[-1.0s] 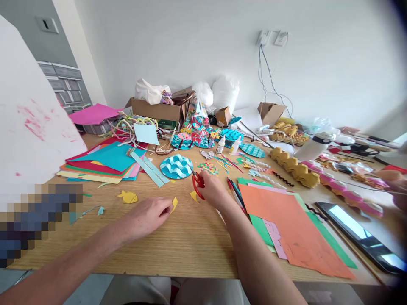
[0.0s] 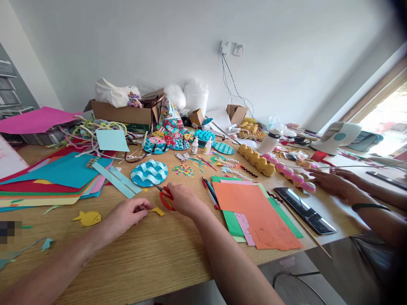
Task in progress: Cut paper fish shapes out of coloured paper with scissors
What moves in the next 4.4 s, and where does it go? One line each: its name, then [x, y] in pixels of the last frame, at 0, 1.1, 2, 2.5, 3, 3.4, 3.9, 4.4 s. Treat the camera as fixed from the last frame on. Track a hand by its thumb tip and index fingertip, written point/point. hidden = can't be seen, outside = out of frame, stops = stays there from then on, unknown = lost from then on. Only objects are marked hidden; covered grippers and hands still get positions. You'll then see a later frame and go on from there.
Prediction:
red-handled scissors: [165, 196] [161, 191] [178, 209] [183, 263] [187, 264] [189, 262] [194, 260] [186, 267]
yellow paper piece: hidden [150, 197] [146, 204] [165, 220] [172, 225] stops
left hand: [150, 211]/[152, 212] [153, 198]/[151, 200] [146, 204]/[144, 213] [169, 221]/[168, 235] [175, 225]/[174, 237] [178, 227]/[177, 239] [178, 228]/[176, 231] [173, 228]/[171, 228]
right hand: [165, 198]/[167, 193] [147, 197]/[158, 193] [167, 207]/[173, 211] [175, 253]/[183, 267] [178, 254]/[186, 268] [180, 251]/[188, 266] [187, 247]/[194, 266] [182, 259]/[187, 272]

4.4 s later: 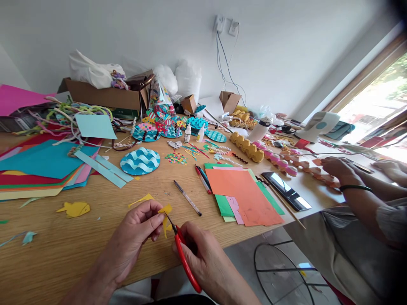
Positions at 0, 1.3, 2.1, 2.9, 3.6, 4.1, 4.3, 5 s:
red-handled scissors: [181, 247] [187, 213] [150, 250] [145, 253] [142, 255] [141, 254] [139, 256] [145, 212]
yellow paper piece: [165, 211] [165, 217] [133, 207] [128, 215] [121, 221] [118, 221] [115, 218] [130, 223]
left hand: [167, 213]/[165, 214] [171, 214]/[165, 219] [135, 212]/[131, 212] [130, 217]/[130, 220] [122, 218]/[121, 222] [121, 217]/[117, 224] [118, 217]/[113, 223] [138, 223]/[135, 231]
right hand: [177, 241]/[182, 252] [167, 219]/[178, 213] [145, 243]/[151, 249] [141, 246]/[149, 253] [138, 249]/[146, 258] [137, 250]/[145, 260] [134, 253]/[141, 262] [135, 222]/[141, 213]

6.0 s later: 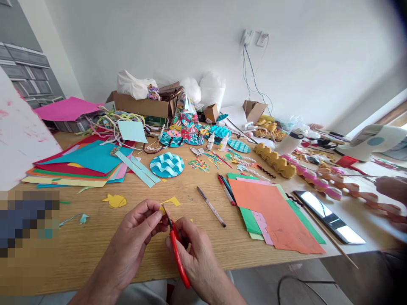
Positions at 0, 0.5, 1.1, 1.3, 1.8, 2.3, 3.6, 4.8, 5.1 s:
red-handled scissors: [175, 243] [175, 244] [175, 247] [174, 247] [173, 248] [175, 250] [175, 252] [173, 255] [173, 256]
yellow paper piece: [162, 210] [161, 212] [160, 214] [160, 213] [158, 212] [160, 215] [158, 215] [153, 219] [146, 220]
left hand: [168, 211]/[165, 217] [165, 212]/[163, 218] [162, 212]/[161, 217] [162, 209]/[160, 215] [163, 214]/[163, 222] [162, 217]/[162, 225] [159, 214]/[160, 217] [154, 220]/[153, 228] [145, 217]/[145, 227]
right hand: [169, 237]/[177, 246] [168, 237]/[178, 247] [168, 240]/[178, 252] [168, 242]/[177, 252] [168, 243]/[176, 251] [169, 242]/[177, 252] [167, 246]/[179, 255] [166, 252]/[175, 260] [166, 250]/[175, 261]

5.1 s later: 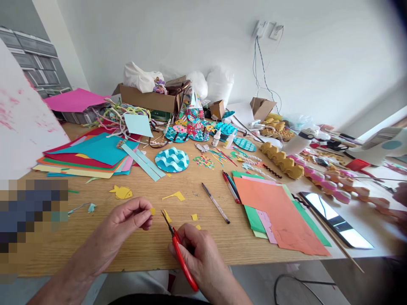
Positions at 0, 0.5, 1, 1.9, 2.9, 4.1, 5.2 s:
red-handled scissors: [178, 248] [169, 245] [185, 210] [187, 207] [181, 236] [180, 239] [169, 242]
yellow paper piece: [153, 212] [143, 204] [159, 215] [170, 211] [162, 200] [164, 207] [141, 200]
left hand: [152, 209]/[152, 219] [144, 204]/[142, 210] [160, 214]/[156, 220] [171, 211]/[166, 218] [165, 200]/[165, 206] [169, 210]/[168, 213] [145, 200]/[140, 203]
right hand: [172, 242]/[180, 253] [175, 243]/[177, 247] [167, 221]/[176, 212] [173, 213]/[181, 206] [174, 233]/[182, 236] [174, 232]/[183, 243] [174, 242]/[177, 246]

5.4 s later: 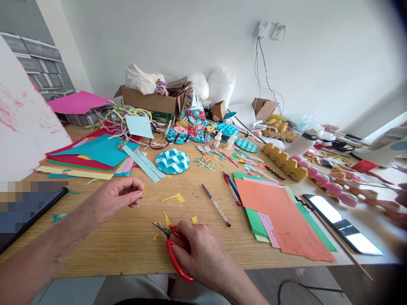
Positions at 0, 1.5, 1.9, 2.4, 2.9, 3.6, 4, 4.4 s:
red-handled scissors: [172, 245] [190, 223] [197, 229] [212, 221] [224, 228] [222, 226] [220, 225] [214, 215]
small yellow paper square: [194, 219] [194, 219] [194, 219] [194, 219] [194, 219] [195, 218] [194, 217] [189, 209]
right hand: [176, 243]/[178, 248] [189, 225]/[196, 233] [194, 227]/[198, 231] [205, 216]/[205, 225] [218, 216]/[218, 228] [213, 217]/[217, 228] [209, 217]/[214, 227] [195, 218]/[204, 212]

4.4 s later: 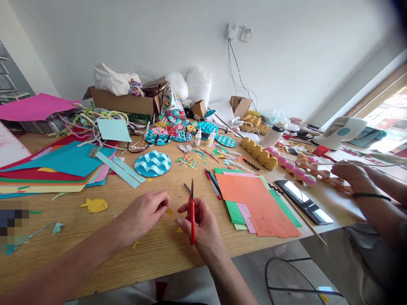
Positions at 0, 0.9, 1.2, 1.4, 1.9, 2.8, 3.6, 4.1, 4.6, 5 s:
red-handled scissors: [192, 213] [166, 214] [161, 213] [158, 215] [143, 244] [145, 244] [145, 248] [144, 250] stops
small yellow paper square: [169, 211] [149, 218] [144, 220] [137, 219] [127, 209] [132, 210] [127, 216] [123, 218] [130, 220] [131, 223]
left hand: [164, 206]/[166, 213] [150, 214]/[145, 226] [147, 219]/[144, 231] [139, 217]/[136, 232] [131, 209]/[133, 214] [134, 214]/[137, 219] [128, 213]/[131, 219] [124, 213]/[128, 217] [129, 219]/[131, 226] [130, 221]/[133, 229]
right hand: [173, 219]/[183, 211] [147, 219]/[163, 213] [143, 218]/[157, 210] [142, 220]/[154, 214] [138, 241]/[140, 243] [143, 238]/[147, 245] [142, 244]/[148, 251] [142, 245]/[149, 253] [142, 248]/[147, 254] [143, 250]/[147, 254]

